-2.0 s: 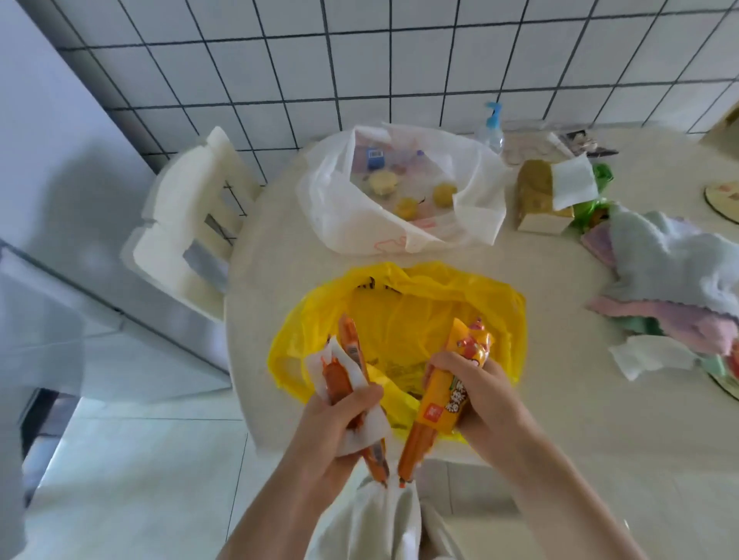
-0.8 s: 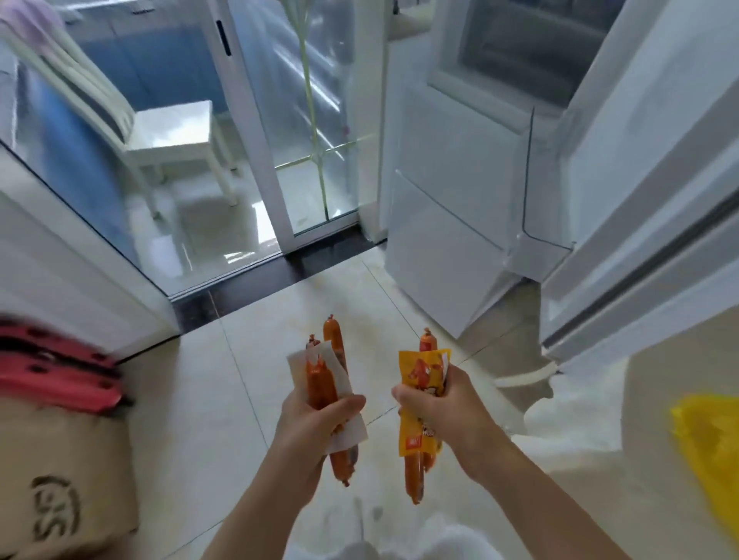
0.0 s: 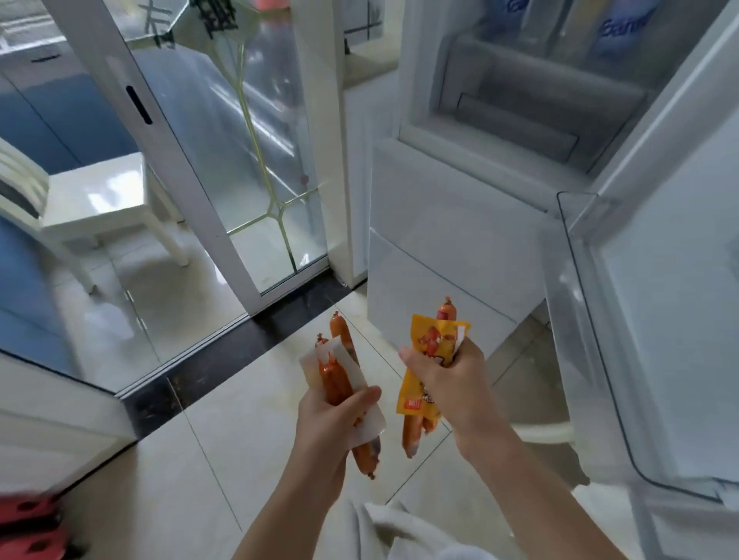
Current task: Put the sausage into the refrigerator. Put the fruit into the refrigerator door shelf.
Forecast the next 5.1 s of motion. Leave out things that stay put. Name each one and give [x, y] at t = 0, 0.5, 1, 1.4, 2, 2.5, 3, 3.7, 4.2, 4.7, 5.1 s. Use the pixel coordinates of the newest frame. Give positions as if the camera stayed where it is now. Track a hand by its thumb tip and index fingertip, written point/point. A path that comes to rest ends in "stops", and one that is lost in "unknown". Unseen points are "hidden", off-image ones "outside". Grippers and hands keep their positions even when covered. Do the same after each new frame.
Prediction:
sausages with white packet: [343, 390] [327, 219] [416, 46] outside outside outside outside outside outside outside outside
sausages with yellow packet: [428, 372] [396, 215] [487, 30] outside outside outside outside outside outside outside outside
left hand: [380, 390]/[362, 382] [350, 224]/[341, 213] [440, 62]/[429, 65] outside outside outside outside outside outside outside outside
right hand: [401, 343]/[420, 364] [385, 197]/[390, 208] [480, 22]/[486, 38] outside outside outside outside outside outside outside outside

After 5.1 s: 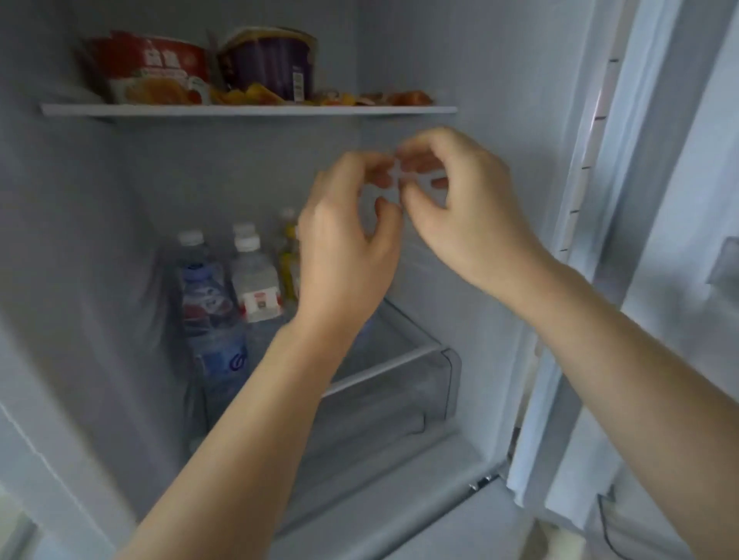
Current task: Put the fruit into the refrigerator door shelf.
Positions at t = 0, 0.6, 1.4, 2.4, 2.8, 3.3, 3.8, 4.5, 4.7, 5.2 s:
yellow pear: hidden hidden hidden [652, 343] [652, 343] [652, 343] [652, 343] [652, 343] [649, 343] [638, 354]
left hand: [378, 200]/[390, 165] outside unknown
right hand: [405, 178]/[399, 155] outside unknown

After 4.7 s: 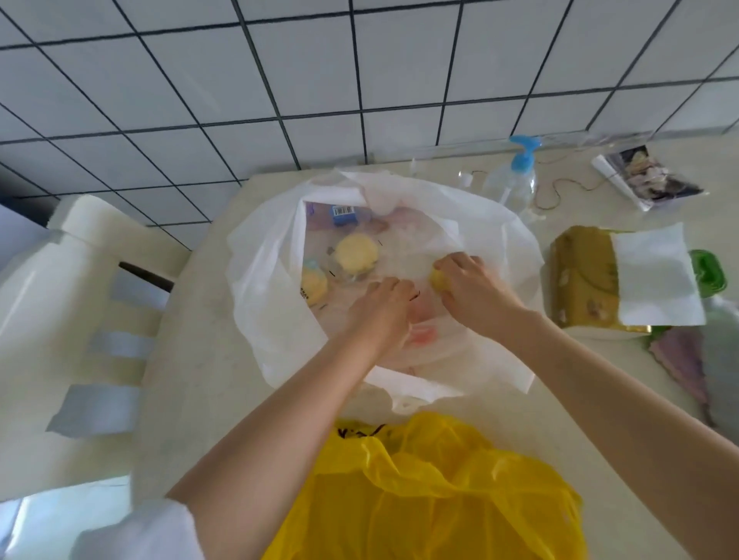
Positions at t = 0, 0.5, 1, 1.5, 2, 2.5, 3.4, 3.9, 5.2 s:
yellow pear: [395, 304] [397, 310] [361, 350] outside outside outside hidden hidden outside
yellow pear: [441, 279] [438, 284] [428, 340] outside outside outside hidden hidden outside
left hand: [399, 311]/[410, 285] [396, 321]/[401, 293] [388, 360]/[365, 315] outside outside outside unknown
right hand: [450, 287]/[438, 264] [449, 290]/[430, 264] [428, 367]/[415, 320] outside outside outside unknown

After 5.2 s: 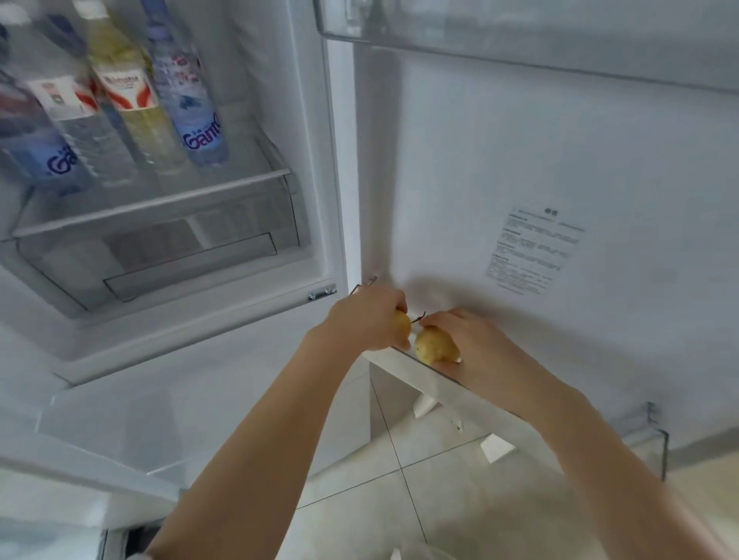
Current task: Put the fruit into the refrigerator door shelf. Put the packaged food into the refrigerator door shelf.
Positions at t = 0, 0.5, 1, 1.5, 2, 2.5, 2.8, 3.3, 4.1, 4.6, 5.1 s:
yellow pear: [397, 327] [395, 326] [381, 320] stops
left hand: [405, 336]/[408, 311] [401, 323]/[403, 300] [452, 350]/[466, 337] [606, 525]/[618, 514] outside outside outside [735, 334]/[726, 330] [643, 244]/[636, 234] [569, 191]/[562, 187] [526, 217]/[505, 200]
right hand: [431, 359]/[416, 322] [434, 350]/[427, 319] [490, 383]/[481, 361] outside/[697, 541] outside outside outside outside [694, 222]/[678, 217] [597, 186]/[585, 181] [531, 206]/[528, 195]

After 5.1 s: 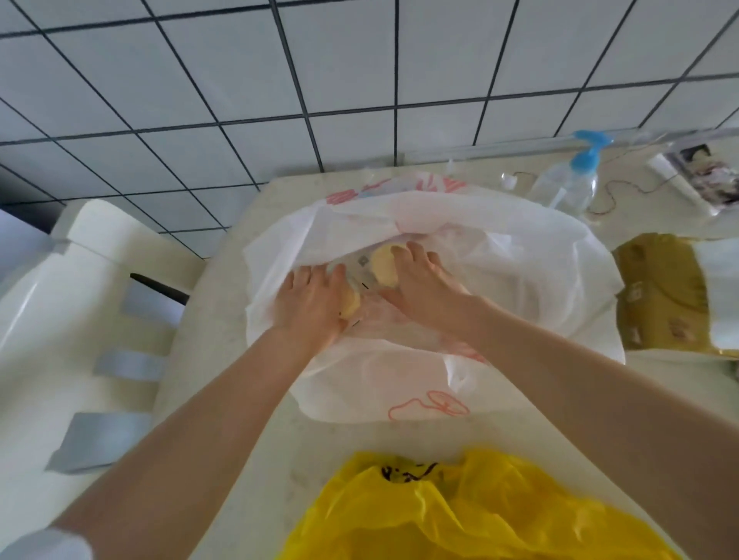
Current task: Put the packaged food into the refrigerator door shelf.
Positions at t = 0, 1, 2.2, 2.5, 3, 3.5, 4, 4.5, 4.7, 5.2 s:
round cake in clear wrapper: [345, 300] [380, 395] outside hidden hidden hidden hidden hidden hidden hidden
round cake in clear wrapper: [387, 264] [426, 373] outside hidden hidden hidden hidden hidden hidden hidden
left hand: [361, 314]/[338, 260] [390, 427]/[372, 350] unknown
right hand: [381, 291]/[401, 254] [439, 396]/[455, 361] unknown

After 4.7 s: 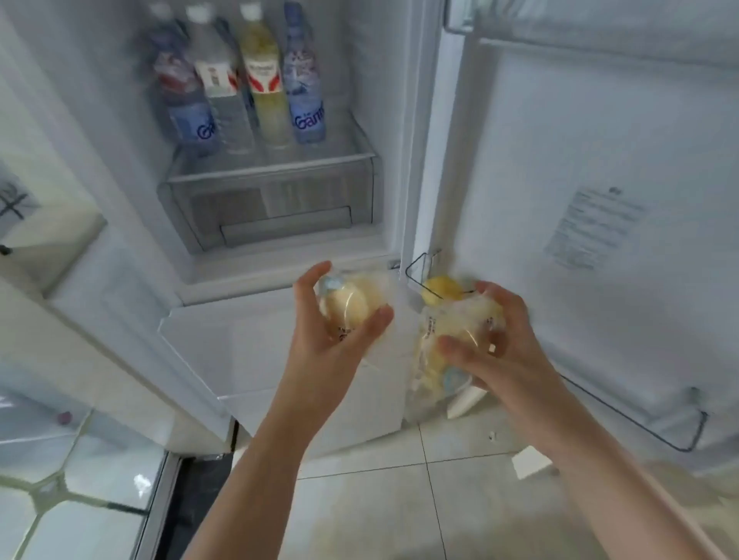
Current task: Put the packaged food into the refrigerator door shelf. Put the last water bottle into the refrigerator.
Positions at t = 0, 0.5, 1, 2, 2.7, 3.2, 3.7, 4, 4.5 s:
round cake in clear wrapper: [352, 306] [486, 77] outside outside outside outside hidden hidden hidden
round cake in clear wrapper: [453, 346] [681, 166] outside outside outside outside hidden hidden hidden
left hand: [385, 311]/[340, 262] [558, 71]/outside outside outside outside [604, 119]/[650, 59] [653, 515]/[673, 510] outside outside
right hand: [431, 346]/[463, 284] [662, 140]/outside unknown

